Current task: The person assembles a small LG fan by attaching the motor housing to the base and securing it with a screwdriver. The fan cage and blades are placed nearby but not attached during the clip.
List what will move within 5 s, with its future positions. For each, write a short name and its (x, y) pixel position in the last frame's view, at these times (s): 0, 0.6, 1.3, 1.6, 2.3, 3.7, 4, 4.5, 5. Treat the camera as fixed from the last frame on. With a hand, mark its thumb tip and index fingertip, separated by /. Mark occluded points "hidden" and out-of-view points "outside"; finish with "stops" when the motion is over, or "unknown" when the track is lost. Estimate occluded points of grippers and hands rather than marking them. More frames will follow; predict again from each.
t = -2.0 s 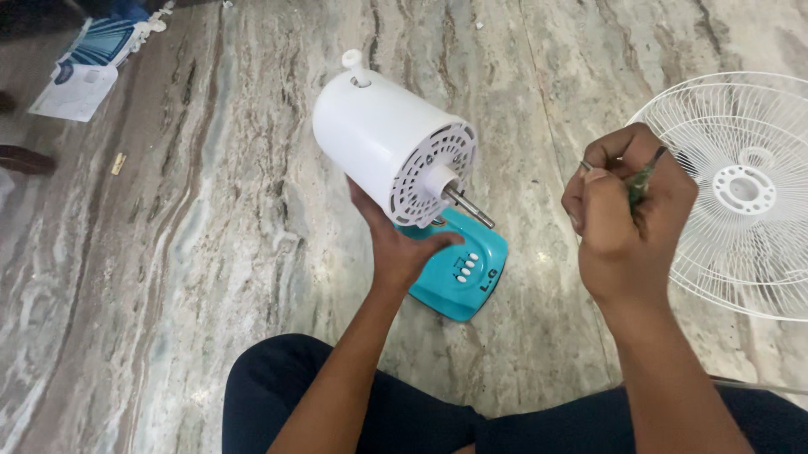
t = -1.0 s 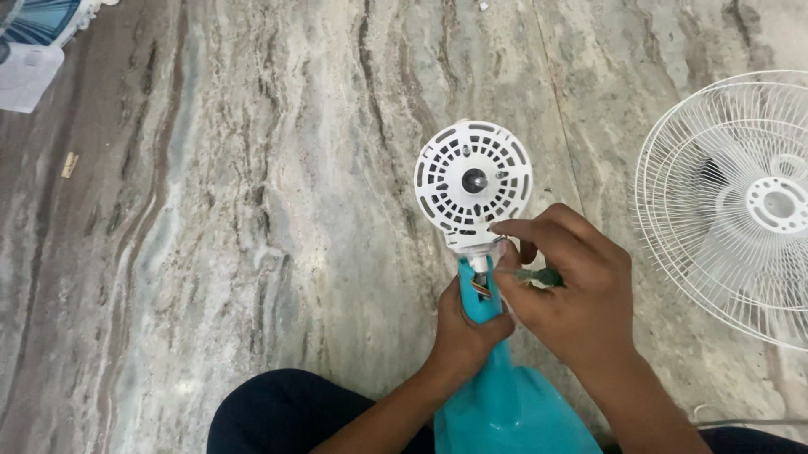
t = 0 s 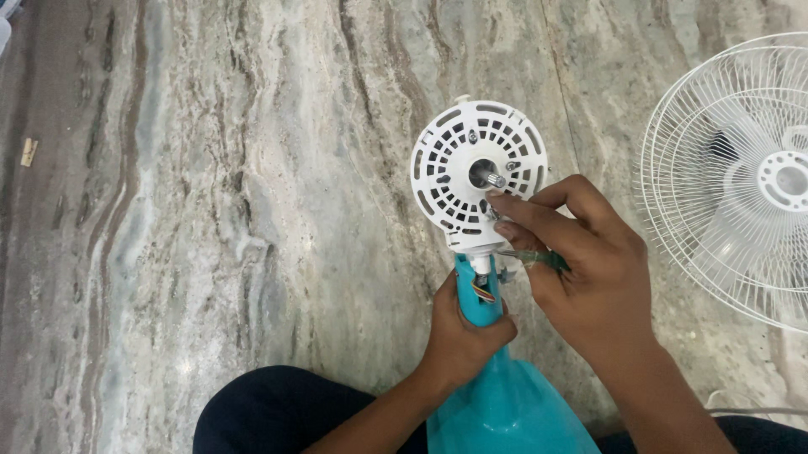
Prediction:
teal table fan body with white motor housing: (478, 247) (479, 247) (469, 237) (460, 241) (464, 244) (456, 236) (451, 235) (485, 257) (470, 262)
green-handled screwdriver: (543, 259) (557, 252) (611, 232) (601, 247) (614, 249) (586, 165) (626, 145) (661, 78) (645, 80)
small metal screw: (490, 206) (496, 223) hidden hidden hidden hidden hidden hidden hidden
left hand: (513, 319)/(495, 286) (514, 318)/(497, 284) (491, 299)/(473, 239) (474, 298)/(464, 244) (476, 310)/(459, 220) (470, 293)/(459, 230) (466, 294)/(458, 228) (476, 324)/(479, 218) (423, 324)/(361, 97)
right hand: (512, 237)/(496, 194) (505, 232)/(514, 224) (536, 224)/(557, 224) (521, 238)/(543, 239) (530, 238)/(548, 241) (566, 176)/(568, 168) (599, 138)/(594, 134) (636, 81)/(547, 73) (615, 97)/(527, 91)

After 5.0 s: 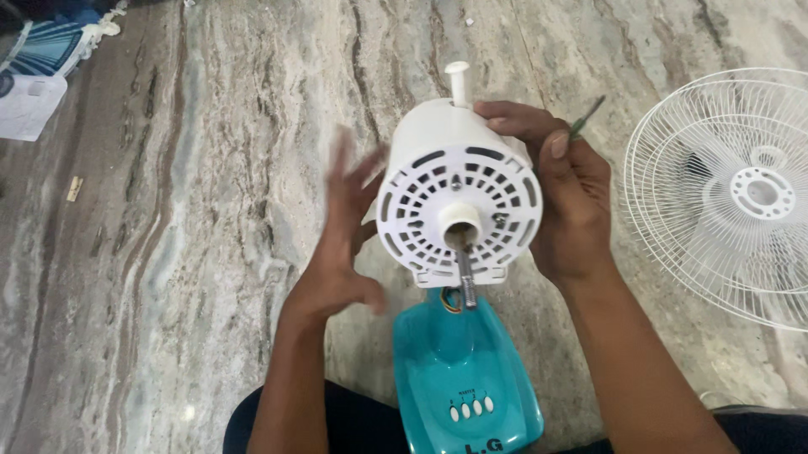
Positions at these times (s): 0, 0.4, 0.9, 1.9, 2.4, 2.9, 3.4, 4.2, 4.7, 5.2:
teal table fan body with white motor housing: (460, 269) (443, 265) (437, 269) (431, 269) (430, 270) (432, 271) (433, 270) stops
green-handled screwdriver: (579, 124) (549, 138) (620, 121) (540, 275) (539, 272) (498, 233) (502, 219) (510, 233) (513, 220) (498, 221)
left hand: (422, 320)/(368, 141) (403, 249)/(369, 119) (395, 238)/(374, 125) (388, 240)/(361, 130) (389, 243)/(363, 129) (391, 243)/(362, 131) (399, 244)/(361, 134) (404, 249)/(363, 137) stops
right hand: (557, 136)/(497, 134) (528, 150)/(474, 129) (597, 135)/(560, 105) (518, 273)/(524, 242) (527, 269)/(530, 242) (528, 281)/(522, 240) (517, 266)/(550, 256) (529, 278)/(555, 252) (546, 275)/(574, 255) (569, 277)/(531, 221)

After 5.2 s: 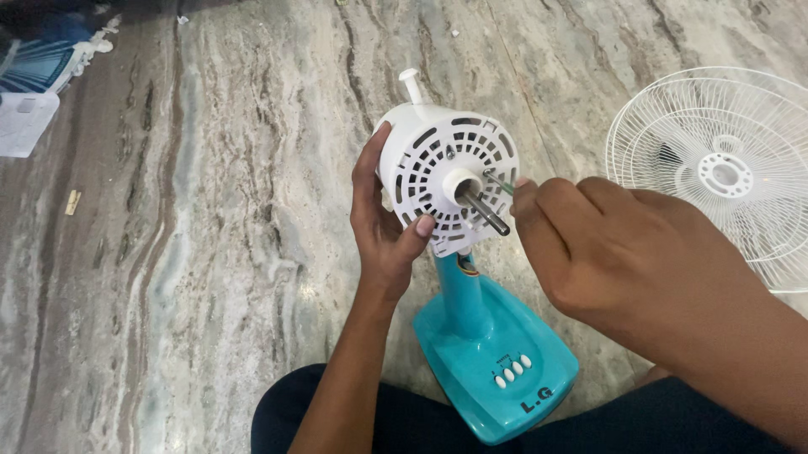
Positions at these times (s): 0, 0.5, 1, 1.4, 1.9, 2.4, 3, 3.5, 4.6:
green-handled screwdriver: (511, 190) (524, 194) (522, 197) (555, 203) (532, 183) (505, 178) (507, 178) (550, 195) (581, 213)
left hand: (435, 217)/(384, 129) (440, 221)/(386, 132) (435, 224)/(389, 132) (444, 222)/(393, 131) (443, 225)/(393, 134) (447, 223)/(396, 131) (456, 225)/(400, 136) (454, 226)/(398, 137) (438, 212)/(400, 126)
right hand: (574, 235)/(540, 188) (543, 234)/(580, 226) (577, 230)/(560, 197) (549, 216)/(577, 227) (552, 219)/(539, 175) (540, 216)/(526, 176) (547, 233)/(527, 180) (528, 196)/(534, 191) (562, 213)/(562, 216)

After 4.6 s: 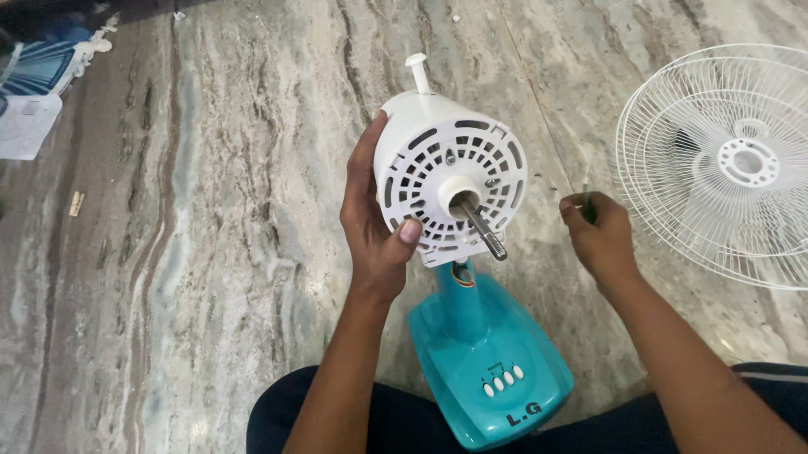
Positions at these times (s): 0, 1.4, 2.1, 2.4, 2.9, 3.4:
green-handled screwdriver: (587, 207) (555, 186) (560, 189) (555, 188) (575, 171) (728, 154)
small metal screw: hidden hidden (541, 176) (541, 176) (541, 175) (633, 127)
right hand: (566, 207)/(566, 210) (557, 200)/(561, 197) (558, 205)/(563, 198) (559, 207)/(563, 206) (551, 185)/(551, 186) (622, 134)/(633, 114)

